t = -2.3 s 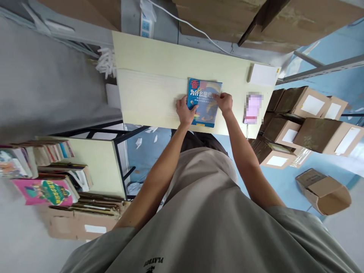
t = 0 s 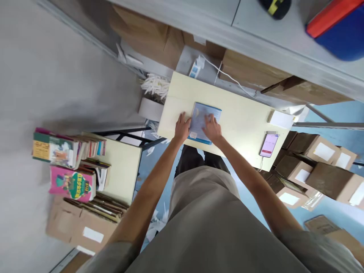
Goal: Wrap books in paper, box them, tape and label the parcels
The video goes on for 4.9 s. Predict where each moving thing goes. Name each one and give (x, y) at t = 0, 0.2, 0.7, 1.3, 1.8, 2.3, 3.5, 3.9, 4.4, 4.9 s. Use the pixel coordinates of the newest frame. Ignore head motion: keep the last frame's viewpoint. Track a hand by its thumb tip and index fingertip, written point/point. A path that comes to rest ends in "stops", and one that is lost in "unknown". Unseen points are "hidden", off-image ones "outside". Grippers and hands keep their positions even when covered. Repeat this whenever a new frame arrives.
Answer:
yellow and black utility knife: (275, 6) (275, 6) (275, 6) outside (222, 95) (200, 121) (192, 113) (190, 117) (188, 130) (184, 142)
left hand: (187, 127)/(191, 118) (187, 127)/(191, 118) (233, 70)/(258, 54) (217, 26)/(236, 7) (187, 122)/(193, 114) (186, 122)/(193, 113) (184, 117)/(193, 107) (184, 117)/(193, 108) (187, 118)/(194, 108) (188, 120)/(193, 107)
right hand: (203, 127)/(203, 116) (206, 138)/(203, 129) (239, 80)/(238, 60) outside (223, 103)/(225, 93) (198, 126)/(203, 119) (193, 118)/(196, 111) (192, 124)/(193, 117) (187, 136)/(187, 133) (186, 148)/(186, 143)

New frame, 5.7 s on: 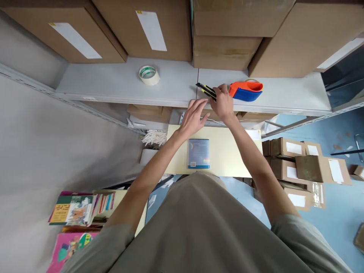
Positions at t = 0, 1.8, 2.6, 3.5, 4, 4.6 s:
blue book: (198, 153) hidden (219, 140) (202, 150) (204, 143) (201, 145)
translucent white wrapping sheet: (198, 152) (206, 154) (216, 138) (203, 148) (205, 142) (204, 143)
left hand: (208, 114)/(210, 102) (195, 158)/(195, 151) (196, 138)/(206, 143) (208, 159)/(209, 150) (188, 140)/(191, 140) (193, 145)/(187, 138)

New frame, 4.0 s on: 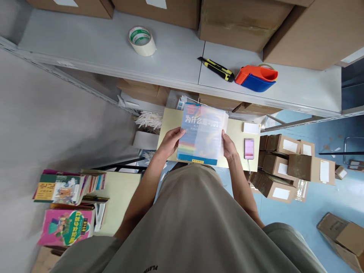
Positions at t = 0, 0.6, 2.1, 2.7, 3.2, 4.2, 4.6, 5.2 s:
blue book: (202, 134) (199, 135) (173, 126) (177, 127) stops
translucent white wrapping sheet: (204, 133) (202, 134) (173, 125) (177, 126) stops
left hand: (186, 129)/(189, 129) (190, 135)/(184, 126) (167, 131)/(168, 124) (135, 174)/(141, 166) (106, 268)/(113, 250) outside/(119, 271) outside/(123, 272) outside
right hand: (221, 130)/(212, 134) (212, 131)/(208, 139) (176, 129)/(181, 131) (155, 158)/(163, 162) (115, 256)/(131, 243) outside outside outside

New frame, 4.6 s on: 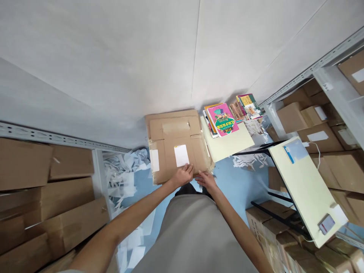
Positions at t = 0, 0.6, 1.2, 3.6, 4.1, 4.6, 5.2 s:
brown cardboard box: (178, 146) (225, 145) (320, 195) outside outside outside outside
crumpled strip of clear tape: hidden hidden hidden hidden outside (363, 207) outside
left hand: (190, 173)/(194, 169) (190, 144)/(179, 128) (253, 163)/(252, 160) (336, 163)/(332, 162) (340, 164)/(325, 159) (351, 170)/(334, 162) (357, 201)/(354, 201)
right hand: (196, 169)/(197, 174) (254, 167)/(252, 164) (305, 213)/(303, 211) unknown

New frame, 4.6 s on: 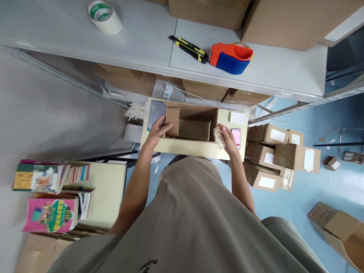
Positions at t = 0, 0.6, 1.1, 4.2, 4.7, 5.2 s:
brown cardboard box: (191, 122) (193, 125) (190, 127) (178, 126) (176, 127) (181, 128)
crumpled strip of clear tape: (219, 137) (221, 142) (246, 125) hidden hidden hidden
left hand: (174, 124)/(172, 115) (206, 145)/(207, 145) (205, 146)/(205, 141) (93, 88)/(94, 84) unknown
right hand: (222, 127)/(215, 125) (220, 139)/(221, 141) (251, 124)/(249, 127) (154, 136)/(162, 136) (153, 137)/(163, 138) (200, 149)/(205, 149)

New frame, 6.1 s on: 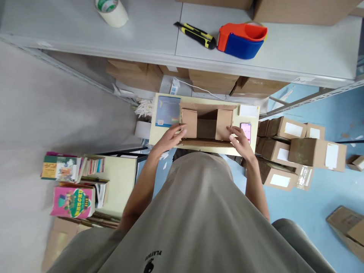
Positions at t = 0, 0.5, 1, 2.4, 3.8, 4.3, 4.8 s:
orange and blue tape dispenser: (242, 40) (242, 40) (242, 40) (242, 40) (226, 98) (213, 114) (197, 112)
left hand: (185, 130)/(188, 126) (193, 131)/(183, 114) (190, 129)/(189, 118) (189, 120)/(187, 117) (209, 118)/(210, 111) (190, 128)/(183, 111) (169, 127)/(171, 115)
right hand: (229, 136)/(225, 127) (232, 130)/(234, 127) (231, 128)/(233, 117) (231, 123)/(230, 123) (217, 111)/(219, 105) (207, 129)/(211, 116) (199, 130)/(200, 107)

